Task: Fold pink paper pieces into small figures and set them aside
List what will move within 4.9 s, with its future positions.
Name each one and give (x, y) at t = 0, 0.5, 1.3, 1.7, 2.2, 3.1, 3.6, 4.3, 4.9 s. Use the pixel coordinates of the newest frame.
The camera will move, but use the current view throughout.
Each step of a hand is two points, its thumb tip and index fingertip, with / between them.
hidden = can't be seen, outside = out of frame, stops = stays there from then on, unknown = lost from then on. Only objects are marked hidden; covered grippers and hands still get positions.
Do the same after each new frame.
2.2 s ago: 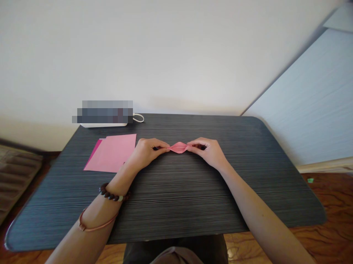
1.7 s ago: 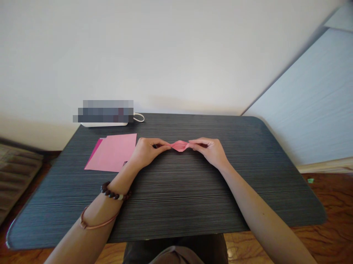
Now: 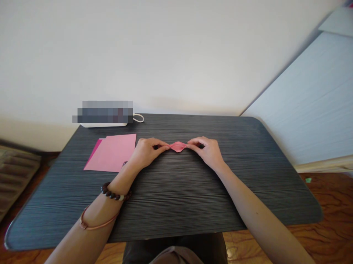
left hand: (169, 146)/(170, 146) (169, 146)/(169, 143) (173, 150)/(176, 151) (175, 152)/(177, 144) (172, 151)/(174, 141) (171, 146)/(170, 142) (170, 146)/(169, 144) (172, 145)/(173, 146) (170, 146)/(173, 147)
right hand: (188, 146)/(187, 145) (190, 144)/(187, 143) (185, 146)/(181, 147) (185, 147)/(181, 148) (190, 144)/(188, 142) (191, 147)/(191, 146) (190, 147)/(189, 145) (190, 149)/(187, 143) (190, 147)/(186, 147)

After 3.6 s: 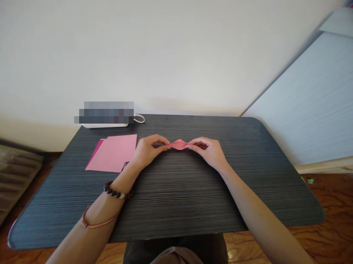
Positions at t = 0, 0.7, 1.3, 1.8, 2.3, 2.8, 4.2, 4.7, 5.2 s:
folded pink paper boat: (179, 144) (180, 145) (180, 146) (179, 146) (179, 145) (197, 132) (251, 120) (246, 121) (242, 120)
left hand: (170, 146)/(169, 144) (172, 145)/(174, 146) (171, 146)/(173, 147) (170, 148)/(171, 141) (169, 147)/(170, 145) (175, 142)/(174, 142) (194, 146)/(194, 147) (193, 149)/(195, 149) (174, 149)/(176, 144)
right hand: (190, 147)/(189, 145) (191, 149)/(187, 144) (190, 147)/(186, 147) (190, 149)/(189, 142) (192, 147)/(189, 145) (208, 136)/(204, 133) (256, 126)/(258, 120) (234, 135)/(234, 127) (229, 128)/(235, 119)

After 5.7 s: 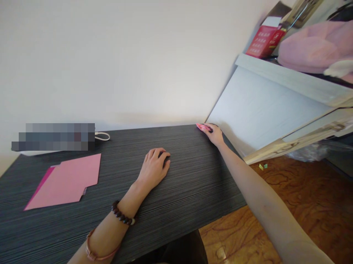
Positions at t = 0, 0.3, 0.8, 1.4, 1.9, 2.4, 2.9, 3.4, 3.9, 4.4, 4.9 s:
folded pink paper boat: (204, 128) (211, 128) stops
pink square paper sheet: (76, 172) (76, 172) (76, 172) (76, 172) (79, 172) (65, 179) (68, 177) (104, 168) (117, 157) (117, 152) (121, 150)
left hand: (169, 160)/(171, 156) (168, 161)/(170, 155) (168, 161)/(170, 156) (116, 169)/(100, 159) (102, 171)/(92, 174) (84, 175)/(83, 173) (81, 175)/(83, 169) (112, 172)/(116, 164) (125, 168)/(128, 160) (121, 169)/(121, 159) (110, 165)/(111, 153)
right hand: (204, 129)/(205, 125) (212, 128)/(209, 126) (214, 126)/(212, 124) (154, 156)/(150, 149) (144, 162)/(139, 155) (144, 163)/(139, 156) (144, 163)/(140, 157) (133, 159)/(129, 164) (133, 153)/(138, 163) (134, 153)/(140, 163) (138, 155)/(141, 162)

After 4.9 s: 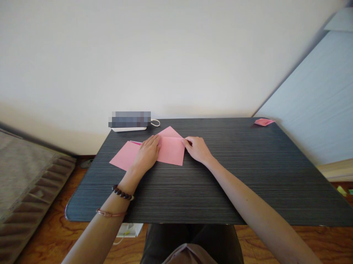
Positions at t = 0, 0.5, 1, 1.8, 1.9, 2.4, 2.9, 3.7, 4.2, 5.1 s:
pink square paper sheet: (171, 150) (185, 148) (186, 150) (186, 150) (185, 150) (194, 144) stops
pink square paper sheet: (168, 134) (170, 138) (143, 145) (134, 149) stops
left hand: (160, 145)/(161, 136) (164, 143)/(163, 137) (133, 151)/(132, 149) (142, 153)/(142, 147) (149, 152)/(146, 145) (190, 142)/(192, 140) (187, 138)/(189, 139) stops
right hand: (183, 140)/(184, 147) (197, 138)/(197, 145) (198, 141)/(196, 145) (198, 141)/(196, 145) (197, 141)/(196, 145) (206, 136)/(205, 140) (204, 145)/(194, 142) (200, 143)/(199, 139) stops

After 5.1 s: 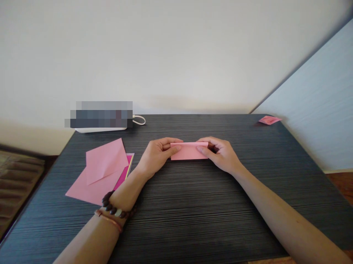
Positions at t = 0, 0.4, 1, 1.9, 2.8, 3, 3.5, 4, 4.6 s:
pink square paper sheet: (189, 151) (189, 151) (189, 151) (189, 157) (185, 153) (186, 156) (189, 165) (194, 163) (191, 165)
left hand: (182, 146)/(183, 143) (182, 147)/(183, 142) (182, 146)/(183, 143) (188, 150)/(189, 150) (181, 145)/(180, 145) (183, 148)/(182, 147) (186, 156)/(186, 157) (181, 158)/(182, 159) (184, 154)/(185, 156)
right hand: (199, 148)/(196, 145) (199, 148)/(196, 145) (199, 148)/(196, 146) (194, 152)/(192, 152) (205, 150)/(204, 151) (199, 152)/(197, 150) (193, 158)/(192, 161) (199, 158)/(198, 160) (196, 159)/(194, 161)

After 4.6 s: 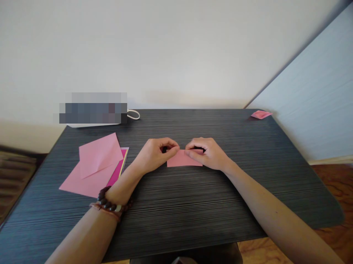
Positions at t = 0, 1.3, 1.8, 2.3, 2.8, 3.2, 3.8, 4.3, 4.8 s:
pink square paper sheet: (185, 158) (177, 150) (181, 152) (183, 152) (182, 154) (181, 154) stops
left hand: (177, 147)/(178, 149) (174, 144)/(175, 147) (176, 148)/(181, 143) (177, 152)/(186, 146) (176, 153)/(184, 147) (175, 152)/(183, 146) (173, 153)/(183, 147) stops
right hand: (189, 152)/(187, 154) (202, 143)/(198, 144) (189, 146)/(189, 145) (196, 151)/(188, 145) (195, 156)/(186, 149) (197, 158)/(184, 152) (197, 159)/(183, 151) (196, 158)/(183, 152) (196, 159)/(184, 154)

